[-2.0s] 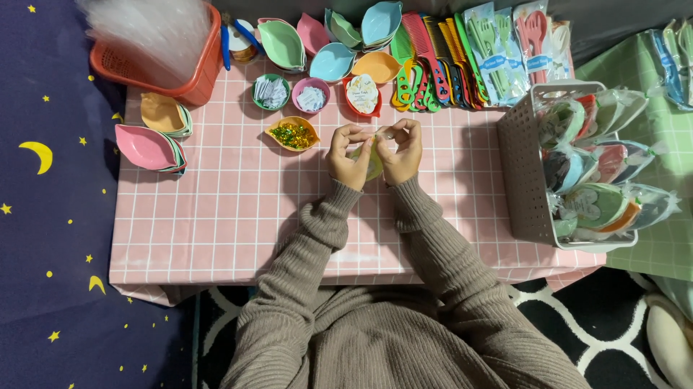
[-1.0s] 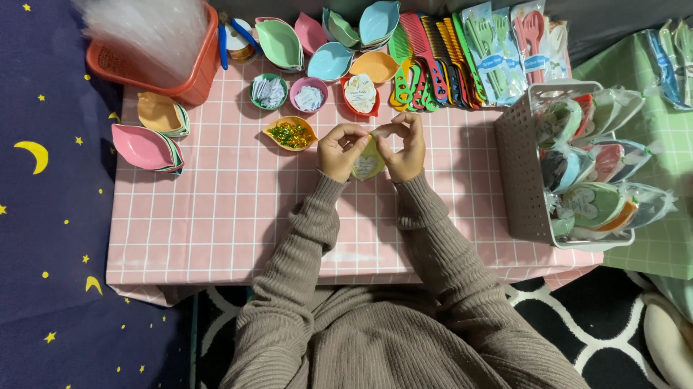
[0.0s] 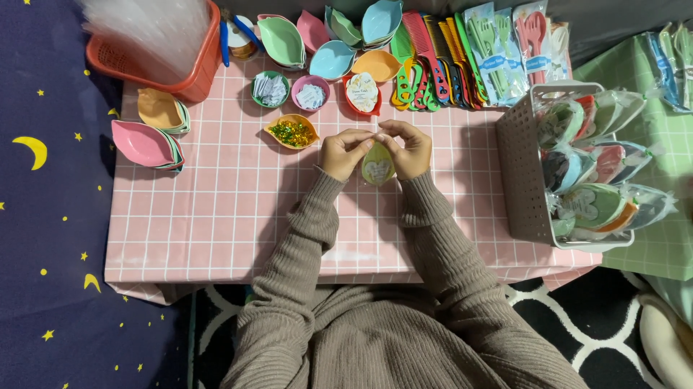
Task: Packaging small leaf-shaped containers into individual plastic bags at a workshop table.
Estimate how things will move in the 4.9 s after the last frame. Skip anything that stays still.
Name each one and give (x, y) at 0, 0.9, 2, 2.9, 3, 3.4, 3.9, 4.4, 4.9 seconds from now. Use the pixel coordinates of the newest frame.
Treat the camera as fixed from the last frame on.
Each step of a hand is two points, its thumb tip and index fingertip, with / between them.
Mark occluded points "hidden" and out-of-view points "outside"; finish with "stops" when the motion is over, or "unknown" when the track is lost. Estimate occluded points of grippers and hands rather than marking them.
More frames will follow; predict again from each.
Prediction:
left hand: (374, 142)/(374, 135) (370, 137)/(371, 131) (359, 128)/(363, 123) (370, 134)/(367, 129) (371, 135)/(368, 129) (379, 142)/(376, 140) (380, 141)/(377, 139) (378, 140)/(378, 131) (363, 133)/(363, 130)
right hand: (374, 135)/(380, 123) (369, 138)/(373, 125) (367, 139)/(370, 135) (378, 127)/(378, 124) (378, 127)/(381, 124) (386, 128)/(386, 132) (387, 125)/(389, 130) (384, 126)/(386, 126) (367, 138)/(371, 138)

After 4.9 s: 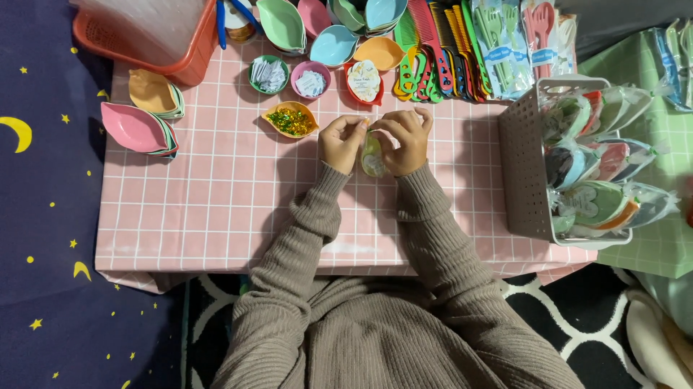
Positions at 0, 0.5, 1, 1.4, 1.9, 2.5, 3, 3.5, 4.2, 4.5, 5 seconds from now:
left hand: (365, 122)/(365, 119) (362, 121)/(365, 121) (361, 120)/(365, 120) (378, 128)/(367, 114) (378, 132)/(376, 129) (380, 132)/(376, 132) (378, 130)/(375, 130) (381, 134)/(380, 131) (367, 120)/(367, 118) (367, 121)/(364, 115) (370, 125)/(362, 113)
right hand: (369, 128)/(374, 128) (370, 129)/(372, 132) (373, 129)/(393, 110) (374, 127)/(389, 116) (385, 120)/(386, 122) (387, 118)/(391, 105) (390, 115)/(396, 102) (387, 118)/(396, 103) (369, 130)/(380, 106) (363, 127)/(369, 124) (370, 121)/(378, 119)

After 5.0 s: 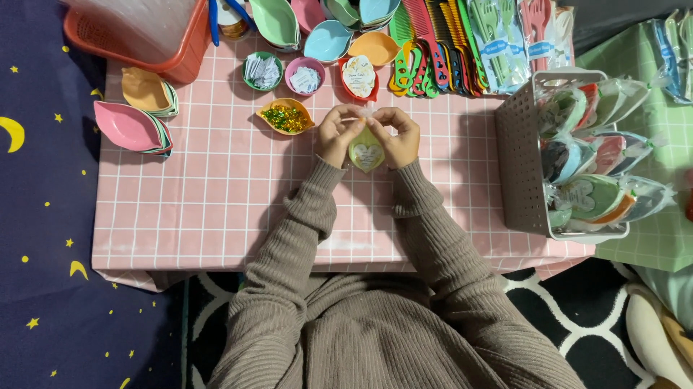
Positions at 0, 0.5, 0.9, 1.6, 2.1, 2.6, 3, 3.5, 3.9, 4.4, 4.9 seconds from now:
left hand: (365, 121)/(357, 109) (371, 125)/(367, 125) (369, 123)/(368, 126) (365, 119)/(363, 110) (361, 119)/(361, 120) (359, 118)/(355, 118) (360, 119)/(343, 112) (358, 119)/(338, 110) (351, 114)/(331, 108) stops
right hand: (365, 117)/(373, 115) (373, 116)/(377, 118) (376, 119)/(377, 125) (367, 124)/(382, 113) (368, 121)/(390, 107) (369, 122)/(390, 105) (364, 125)/(385, 107) (357, 129)/(377, 104) (351, 131)/(366, 116) (351, 132)/(355, 127) (354, 130)/(356, 129)

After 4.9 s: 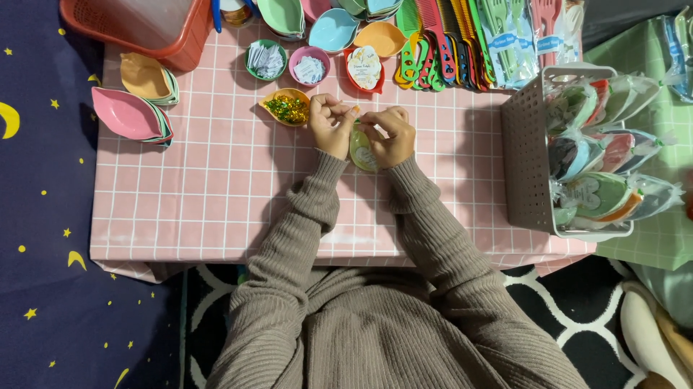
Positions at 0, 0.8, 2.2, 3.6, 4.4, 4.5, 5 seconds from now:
yellow-green leaf-shaped container in clear plastic bag: (363, 150) (365, 149) (363, 146) (392, 133) (497, 184) (559, 195) (613, 190)
left hand: (357, 107)/(336, 102) (359, 108)/(338, 103) (352, 104)/(341, 91) (373, 151)/(375, 122) (367, 151)/(370, 135) stops
right hand: (359, 122)/(361, 121) (364, 122)/(364, 121) (366, 117)/(375, 105) (401, 100)/(418, 86) (509, 183)/(527, 167) (570, 193)/(595, 181) (635, 193)/(644, 186)

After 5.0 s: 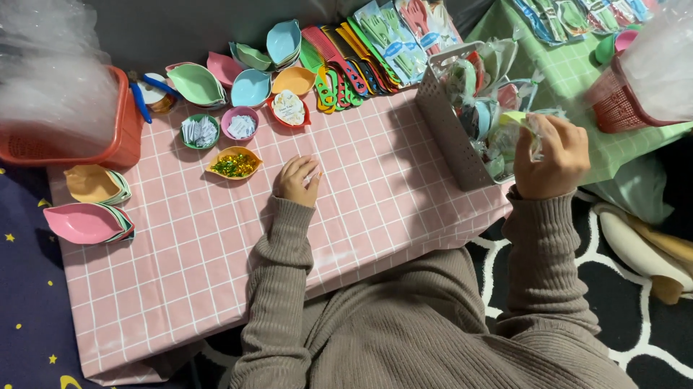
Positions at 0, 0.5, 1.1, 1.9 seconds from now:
yellow-green leaf-shaped container in clear plastic bag: (511, 128) (504, 136) (499, 141) (498, 147)
right hand: (526, 124)/(531, 116) (516, 129)/(516, 125) (512, 131)/(512, 131) (514, 162)/(515, 164)

